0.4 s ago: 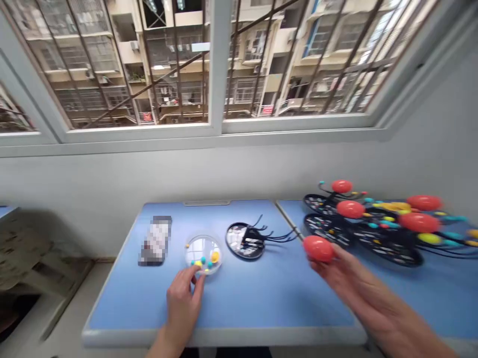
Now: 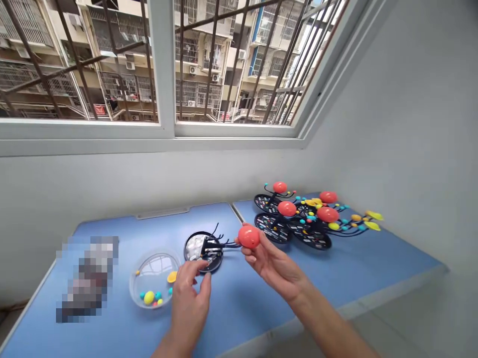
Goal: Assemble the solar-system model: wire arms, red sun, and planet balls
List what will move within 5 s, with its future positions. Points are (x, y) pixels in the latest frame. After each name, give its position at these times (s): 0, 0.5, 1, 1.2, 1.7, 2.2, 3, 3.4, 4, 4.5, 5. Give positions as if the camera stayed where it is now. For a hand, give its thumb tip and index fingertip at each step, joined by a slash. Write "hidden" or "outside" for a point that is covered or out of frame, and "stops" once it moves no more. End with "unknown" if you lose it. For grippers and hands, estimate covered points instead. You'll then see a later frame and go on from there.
red sun ball: (249, 237) (220, 224) (215, 229) (217, 232) (216, 231) (214, 232) (217, 232) (217, 233) (216, 233) (216, 237) (218, 238)
left hand: (206, 272)/(210, 266) (210, 244)/(210, 232) (209, 245)/(212, 236) (209, 245)/(213, 239) (211, 245)/(215, 243) stops
right hand: (258, 230)/(247, 228) (216, 229)/(220, 218) (208, 235)/(206, 225) (210, 241)/(206, 229) (206, 234)/(207, 232) (201, 237)/(207, 232) (207, 243)/(208, 234) (208, 244)/(207, 237) (209, 244)/(207, 238) (195, 233)/(207, 236) (202, 231)/(194, 232)

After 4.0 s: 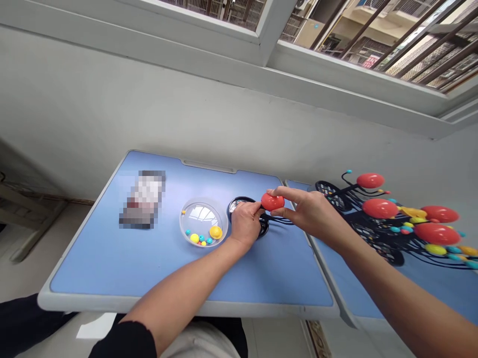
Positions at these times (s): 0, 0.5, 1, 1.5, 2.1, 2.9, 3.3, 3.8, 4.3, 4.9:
large yellow planet ball: (194, 238) (194, 238) (194, 238) (194, 238) (194, 238) (194, 238) (194, 238) (194, 238) (193, 235) (275, 250)
left hand: (263, 207)/(268, 211) (263, 210)/(268, 213) (264, 208)/(266, 214) (264, 208)/(264, 215) (258, 227)/(262, 206) (219, 314)/(200, 338) (173, 285)/(182, 280) (192, 245)/(201, 235) (189, 235)/(195, 227) (213, 254)/(225, 247)
right hand: (273, 209)/(270, 202) (260, 193)/(273, 200) (262, 194)/(251, 192) (262, 180)/(255, 179) (299, 247)/(284, 243) unknown

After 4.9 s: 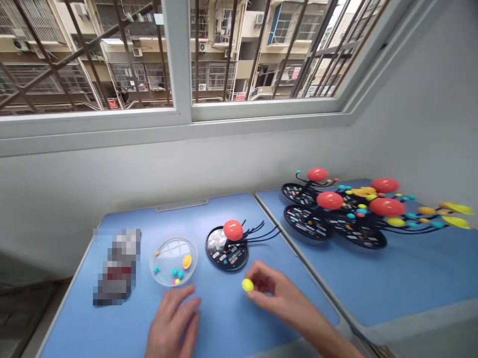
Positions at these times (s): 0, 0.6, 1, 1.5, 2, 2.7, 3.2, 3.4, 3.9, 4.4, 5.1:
large yellow planet ball: (247, 285) (295, 277) (320, 289) (306, 276) (297, 281) (294, 288) (286, 281) (291, 280) stops
orange-yellow ringed planet: (187, 262) (187, 262) (187, 262) (187, 262) (187, 262) (187, 262) (187, 262) (187, 262) (190, 269) (214, 269) (291, 228)
left hand: (189, 312)/(199, 300) (241, 297)/(244, 273) (273, 307)/(276, 277) (288, 288)/(300, 290) (287, 289)/(301, 303) (280, 294)/(295, 312) (279, 284)/(293, 305) (285, 286)/(294, 287) (190, 263)/(199, 259) (219, 273)/(214, 275) (269, 246)/(273, 231)
right hand: (248, 292)/(251, 290) (292, 282)/(296, 279) (326, 292)/(321, 288) (314, 279)/(308, 267) (296, 284)/(290, 273) (293, 295)/(288, 287) (285, 287)/(281, 278) (288, 286)/(282, 266) unknown

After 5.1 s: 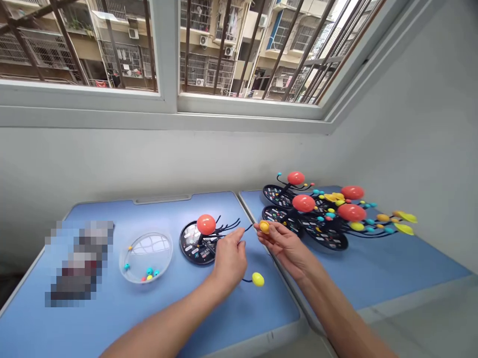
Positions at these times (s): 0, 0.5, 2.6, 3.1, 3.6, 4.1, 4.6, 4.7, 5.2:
orange-yellow ringed planet: (264, 227) (259, 227) (252, 237) stops
teal planet ball: (149, 271) (149, 271) hidden hidden (176, 282) (201, 288) (224, 274) (223, 267) (244, 275)
left hand: (242, 243)/(248, 229) (248, 234)/(255, 228) (153, 264)/(165, 264) (140, 269)/(148, 277) (179, 280)/(182, 279) (201, 283)/(198, 293) (153, 307)/(162, 311) (159, 302)/(171, 302) (239, 241)/(238, 224)
right hand: (267, 225)/(263, 223) (262, 228)/(258, 222) (256, 301)/(252, 289) unknown

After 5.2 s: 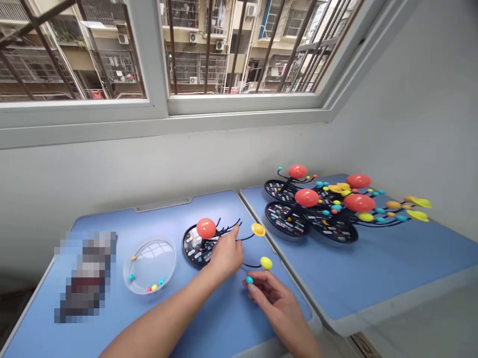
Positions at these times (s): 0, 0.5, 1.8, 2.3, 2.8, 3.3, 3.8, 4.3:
teal planet ball: (249, 280) (255, 266) (154, 269) (148, 276) (140, 285) stops
teal planet ball: (161, 283) (161, 283) (161, 283) (184, 268) (210, 250) (250, 267) (248, 269) (245, 272)
left hand: (243, 243)/(241, 225) (242, 251)/(249, 253) unknown
right hand: (249, 284)/(246, 280) (253, 268)/(250, 263) (167, 264)/(162, 276) (163, 279)/(159, 284) (208, 252)/(205, 249) (248, 268)/(249, 260) (246, 270)/(246, 265) (244, 277)/(242, 271)

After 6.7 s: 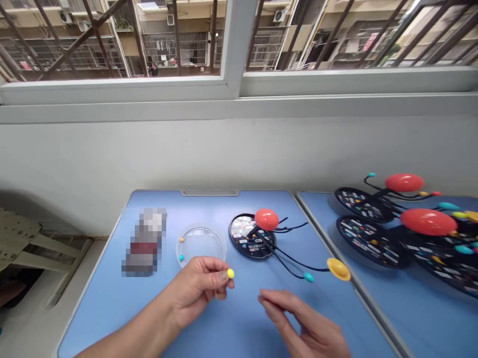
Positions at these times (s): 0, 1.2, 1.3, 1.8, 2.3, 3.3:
small yellow planet ball: (230, 273) (294, 292) (299, 294) (306, 283) (316, 276) (308, 274)
left hand: (235, 275)/(232, 277) (297, 264)/(300, 247) (300, 257)/(298, 236) (300, 241)/(300, 233) (299, 268)/(305, 267) (299, 277)/(314, 294)
right hand: (262, 302)/(256, 294) (306, 296)/(296, 298) (307, 295)/(299, 298) (314, 288)/(306, 287) (322, 279)/(312, 273) (308, 277)/(306, 272)

